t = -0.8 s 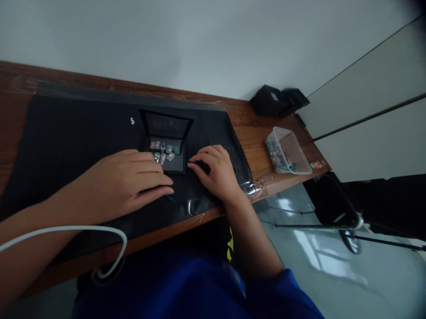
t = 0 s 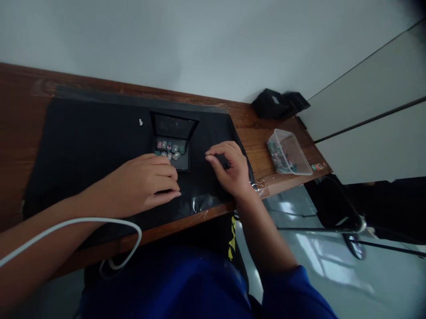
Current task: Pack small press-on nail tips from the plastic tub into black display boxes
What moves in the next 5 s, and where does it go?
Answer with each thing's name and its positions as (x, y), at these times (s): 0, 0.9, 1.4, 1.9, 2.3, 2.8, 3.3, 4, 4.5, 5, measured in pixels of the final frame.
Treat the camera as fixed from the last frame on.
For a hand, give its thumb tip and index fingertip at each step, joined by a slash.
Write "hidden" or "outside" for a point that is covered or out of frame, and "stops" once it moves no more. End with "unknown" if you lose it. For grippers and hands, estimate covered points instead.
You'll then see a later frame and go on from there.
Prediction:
dark teal press-on nail tip: hidden hidden hidden (160, 150) (163, 155) (169, 154) hidden hidden hidden hidden
left hand: (178, 188)/(176, 193) (166, 161)/(167, 168) (168, 156)/(169, 158) (167, 149)/(171, 166) (167, 152)/(176, 163) (167, 152)/(178, 166) (161, 140)/(162, 144) (171, 166)/(174, 156) (168, 164)/(172, 155) (167, 164)/(171, 152)
right hand: (207, 154)/(205, 157) (289, 155)/(290, 153) (183, 163)/(175, 150) (160, 157)/(153, 143) (162, 162)/(157, 141) (171, 160)/(165, 138) (188, 163)/(187, 150) (183, 167)/(182, 156) (184, 167)/(178, 156) (185, 167)/(178, 156)

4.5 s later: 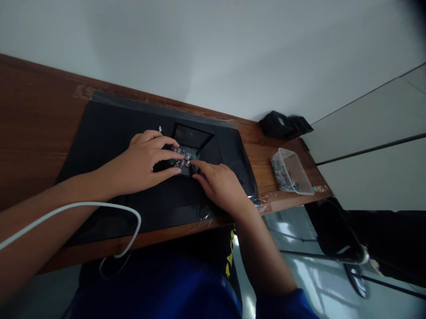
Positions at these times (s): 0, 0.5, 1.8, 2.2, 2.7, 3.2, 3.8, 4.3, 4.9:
right hand: (193, 174)/(189, 163) (194, 175)/(188, 163) (191, 172)/(190, 163) (191, 172)/(192, 164) (191, 170)/(192, 164) (192, 169)/(191, 163) (188, 168)/(184, 158) (187, 168)/(185, 157) (197, 163)/(194, 160)

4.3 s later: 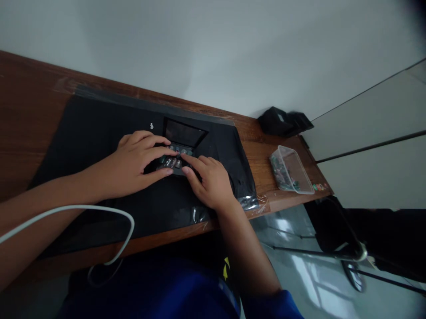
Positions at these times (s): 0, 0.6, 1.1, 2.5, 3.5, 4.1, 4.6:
black hinged display box: (182, 147) (181, 147) (180, 148) (178, 150) (173, 158) stops
left hand: (174, 172)/(178, 155) (175, 167)/(178, 154) (172, 163)/(176, 142) (164, 164)/(160, 125) (158, 180)/(163, 136) (156, 176)/(163, 136) (149, 180)/(160, 139)
right hand: (181, 167)/(179, 156) (191, 163)/(189, 159) (190, 163)/(189, 157) (208, 111)/(192, 134) (170, 177)/(173, 152) (172, 182)/(169, 139) (173, 179)/(169, 139)

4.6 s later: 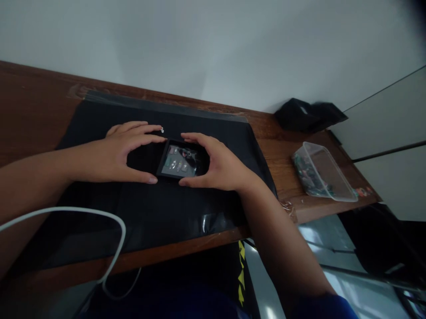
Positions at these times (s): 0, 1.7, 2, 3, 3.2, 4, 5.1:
left hand: (155, 184)/(168, 140) (153, 161)/(164, 142) (153, 163)/(166, 144) (160, 169)/(169, 145) (161, 169)/(169, 145) (162, 167)/(171, 145) (177, 190)/(182, 130)
right hand: (180, 183)/(175, 138) (185, 188)/(174, 148) (183, 190)/(172, 149) (182, 191)/(172, 147) (183, 191)/(172, 148) (200, 200)/(181, 145) (188, 195)/(183, 140)

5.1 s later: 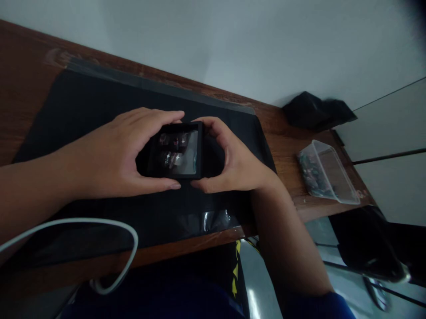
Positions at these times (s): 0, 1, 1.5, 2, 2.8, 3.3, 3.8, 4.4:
black hinged display box: (176, 151) (175, 154) (177, 149) (177, 156) (176, 156) (174, 159) (176, 160) (177, 156)
left hand: (178, 185)/(185, 115) (174, 180)/(191, 131) (178, 174)/(185, 122) (172, 182)/(183, 135) (175, 181)/(189, 127) (172, 192)/(182, 122) (134, 171)/(137, 111) (133, 161)/(136, 143)
right hand: (189, 190)/(187, 128) (186, 193)/(183, 138) (178, 187)/(179, 123) (177, 198)/(179, 128) (184, 194)/(182, 132) (182, 194)/(177, 134) (178, 165)/(180, 135) (183, 149)/(179, 136)

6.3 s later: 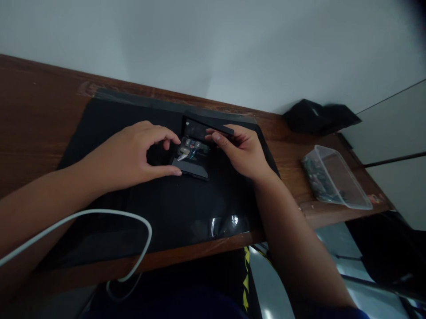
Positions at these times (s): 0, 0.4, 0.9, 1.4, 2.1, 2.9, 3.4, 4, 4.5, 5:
black hinged display box: (197, 149) (199, 151) (196, 154) (195, 155) stops
left hand: (183, 169)/(179, 146) (186, 167)/(187, 139) (180, 154)/(186, 144) (180, 146)/(185, 145) (181, 155)/(181, 155) (178, 148)/(184, 152) (177, 159)/(175, 157) (183, 154)/(182, 157) (186, 148)/(181, 149) (186, 153)/(179, 155)
right hand: (209, 134)/(205, 135) (209, 135)/(205, 134) (209, 138)/(204, 137) (206, 142)/(201, 139) stops

